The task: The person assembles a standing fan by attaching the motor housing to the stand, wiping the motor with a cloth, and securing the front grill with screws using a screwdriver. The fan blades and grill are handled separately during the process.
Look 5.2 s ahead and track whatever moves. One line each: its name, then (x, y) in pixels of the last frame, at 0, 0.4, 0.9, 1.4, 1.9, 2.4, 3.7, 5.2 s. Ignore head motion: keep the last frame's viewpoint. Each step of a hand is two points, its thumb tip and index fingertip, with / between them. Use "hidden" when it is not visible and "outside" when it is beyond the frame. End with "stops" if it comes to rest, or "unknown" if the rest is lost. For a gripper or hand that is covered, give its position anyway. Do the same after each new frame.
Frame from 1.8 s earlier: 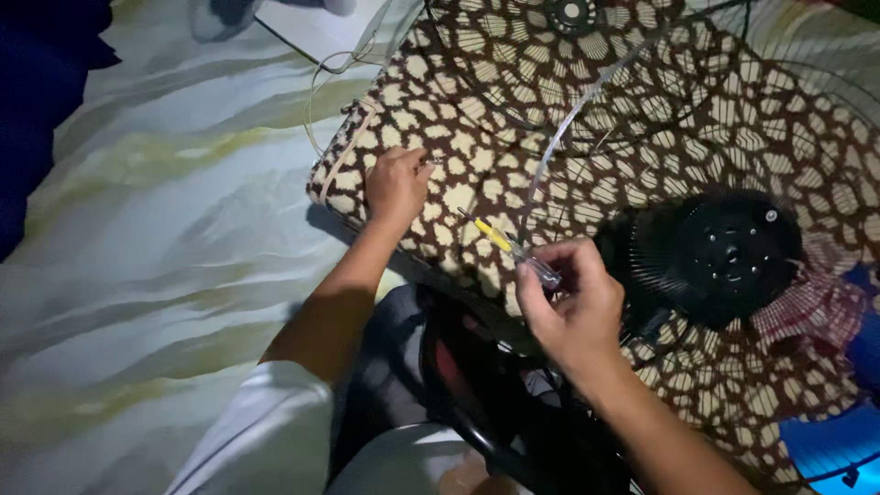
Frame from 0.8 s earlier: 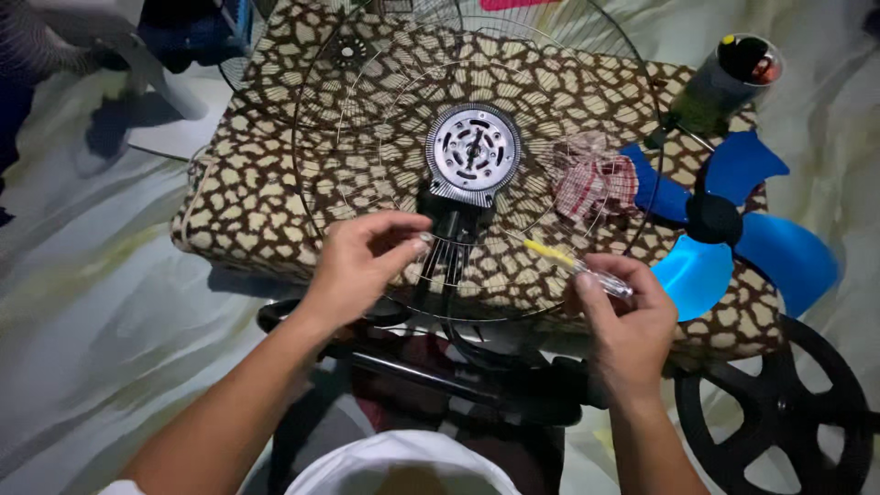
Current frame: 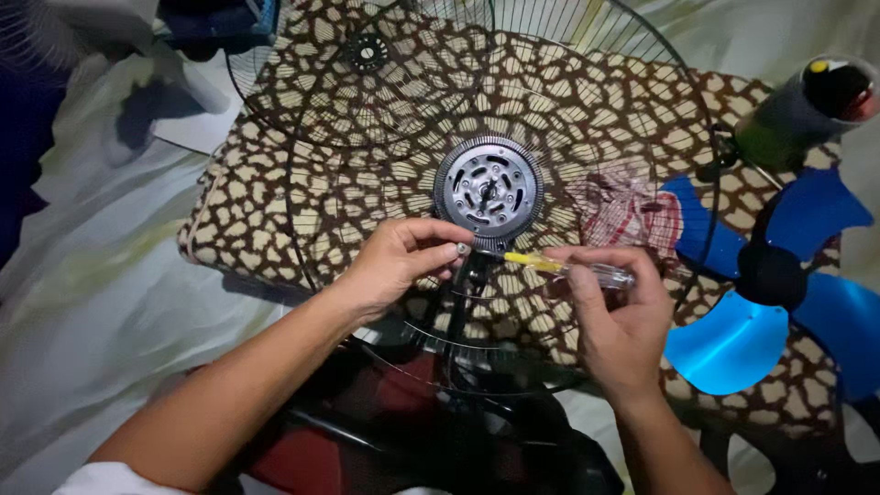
screwdriver with clear handle and yellow shaft: (558, 267) (524, 263) (514, 268) (508, 273) (513, 266) (583, 218) (560, 203) (531, 178)
small silver screw with washer: (463, 249) (453, 247) (450, 251) (452, 251) (455, 253) (525, 200) (515, 196) (501, 189)
left hand: (456, 251)/(470, 241) (445, 247)/(459, 239) (441, 250)/(457, 241) (444, 250)/(458, 242) (442, 251)/(460, 233) (464, 307)/(481, 250) (441, 294)/(473, 238) (443, 293)/(472, 235)
right hand: (579, 270)/(583, 260) (541, 266)/(546, 255) (528, 273)/(537, 262) (511, 279)/(523, 265) (519, 266)/(528, 257) (592, 219)/(607, 214) (564, 198)/(580, 192) (528, 188)/(542, 176)

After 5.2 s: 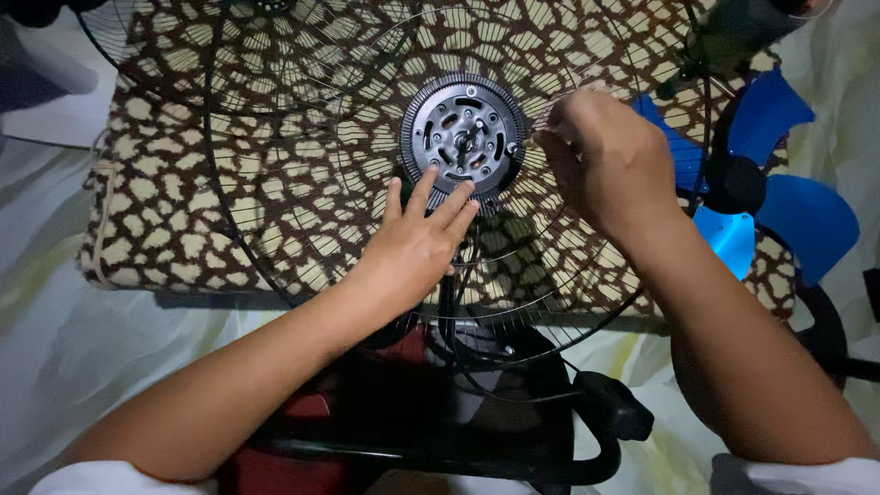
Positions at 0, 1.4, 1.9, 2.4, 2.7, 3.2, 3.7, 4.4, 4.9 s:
screwdriver with clear handle and yellow shaft: (547, 129) (532, 136) (541, 123) (531, 134) (528, 136) (536, 133) (543, 130) hidden hidden
right hand: (543, 142)/(561, 125) (531, 136)/(572, 118) (533, 127)/(580, 125) (522, 127)/(567, 109) (527, 121)/(566, 104) (523, 130)/(568, 124) (533, 125)/(571, 115) (526, 128)/(563, 117) (525, 127)/(563, 117)

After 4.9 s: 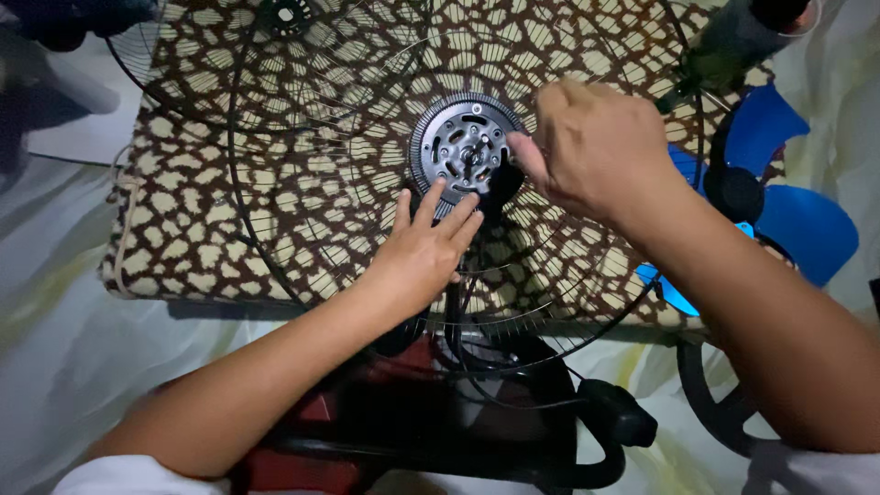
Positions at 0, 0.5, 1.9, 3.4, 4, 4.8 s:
screwdriver with clear handle and yellow shaft: hidden hidden (301, 160) (228, 143) stops
small silver screw with washer: (513, 158) (512, 162) (533, 150) stops
left hand: (455, 281)/(476, 214) (453, 277)/(476, 213) (133, 172)/(119, 155) (178, 145)/(190, 127) (177, 145)/(190, 131) (183, 148)/(190, 132)
right hand: (523, 139)/(559, 129) (518, 138)/(556, 120) (322, 167)/(334, 143) (242, 144)/(245, 130) (244, 143)/(248, 130) (249, 138)/(248, 125)

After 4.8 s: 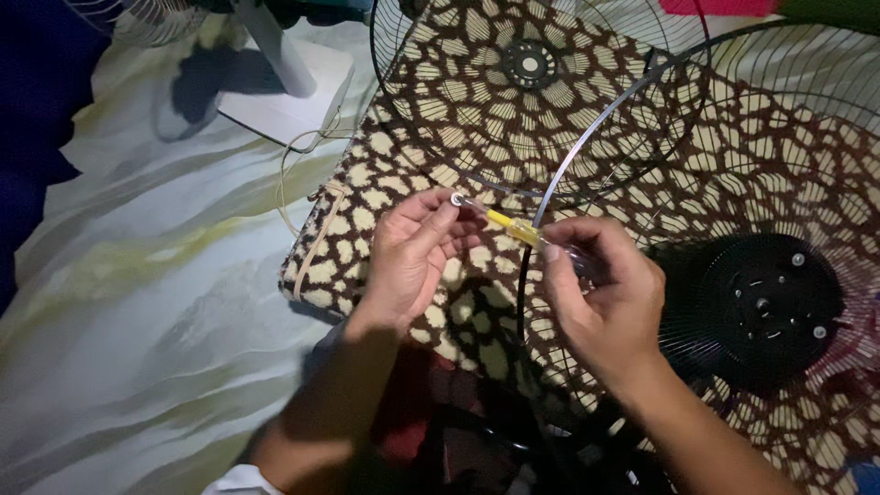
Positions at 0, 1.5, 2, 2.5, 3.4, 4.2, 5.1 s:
screwdriver with clear handle and yellow shaft: (531, 237) outside outside outside (855, 438) (834, 435) (819, 435)
small silver screw with washer: (457, 199) (713, 327) (732, 410) (799, 425) (778, 407) stops
left hand: (450, 209)/(461, 195) (696, 321)/(705, 311) (725, 406)/(725, 398) (688, 420)/(716, 381) (665, 439)/(713, 396) stops
right hand: (553, 247)/(556, 233) outside outside outside (841, 440)/outside (805, 442)/(866, 427) (798, 450)/(844, 432)

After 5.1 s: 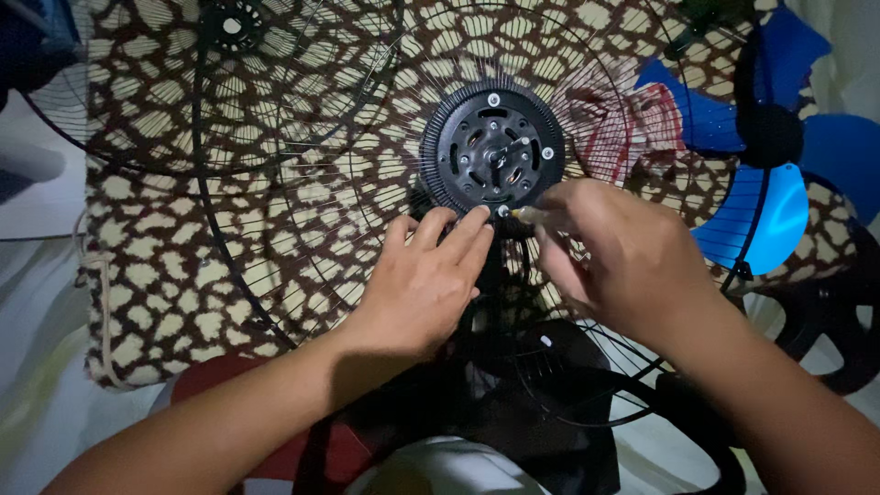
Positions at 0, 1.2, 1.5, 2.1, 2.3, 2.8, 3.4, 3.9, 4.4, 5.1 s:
left hand: (473, 290)/(485, 228) (472, 290)/(487, 226) (472, 291)/(488, 226) (470, 290)/(488, 224) (469, 286)/(488, 226) (470, 282)/(489, 225) (472, 288)/(489, 225) (468, 296)/(483, 226) (461, 304)/(476, 233) (461, 309)/(471, 244)
right hand: (538, 238)/(551, 202) (529, 224)/(575, 212) (536, 217)/(574, 202) (536, 225)/(576, 204) (530, 219)/(576, 211) (531, 226)/(577, 211) (533, 217)/(573, 207) (533, 216)/(581, 209) stops

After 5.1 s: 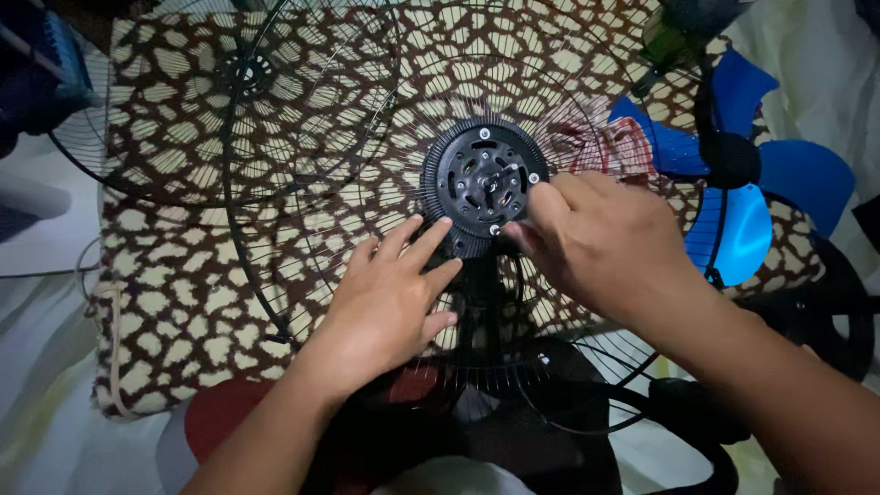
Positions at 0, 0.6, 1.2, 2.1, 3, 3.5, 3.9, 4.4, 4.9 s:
screwdriver with clear handle and yellow shaft: (523, 224) (529, 220) (532, 224) (534, 219) (520, 221) (531, 221) (532, 223) (528, 218) (510, 196)
small silver screw with washer: (494, 230) (496, 226) (497, 225) (495, 224) (493, 225) (492, 224) (493, 226) (493, 226) (469, 228)
left hand: (450, 327)/(455, 265) (451, 323)/(457, 265) (452, 322)/(456, 264) (453, 314)/(454, 262) (452, 314)/(454, 262) (450, 316)/(454, 264) (452, 317)/(455, 264) (452, 316)/(455, 264) (410, 287)/(401, 244)
right hand: (513, 232)/(550, 222) (518, 231)/(554, 217) (517, 231)/(559, 220) (524, 230)/(567, 214) (519, 221)/(556, 211) (514, 224)/(559, 222) (513, 225)/(555, 220) (515, 222)/(559, 214) (513, 199)/(550, 195)

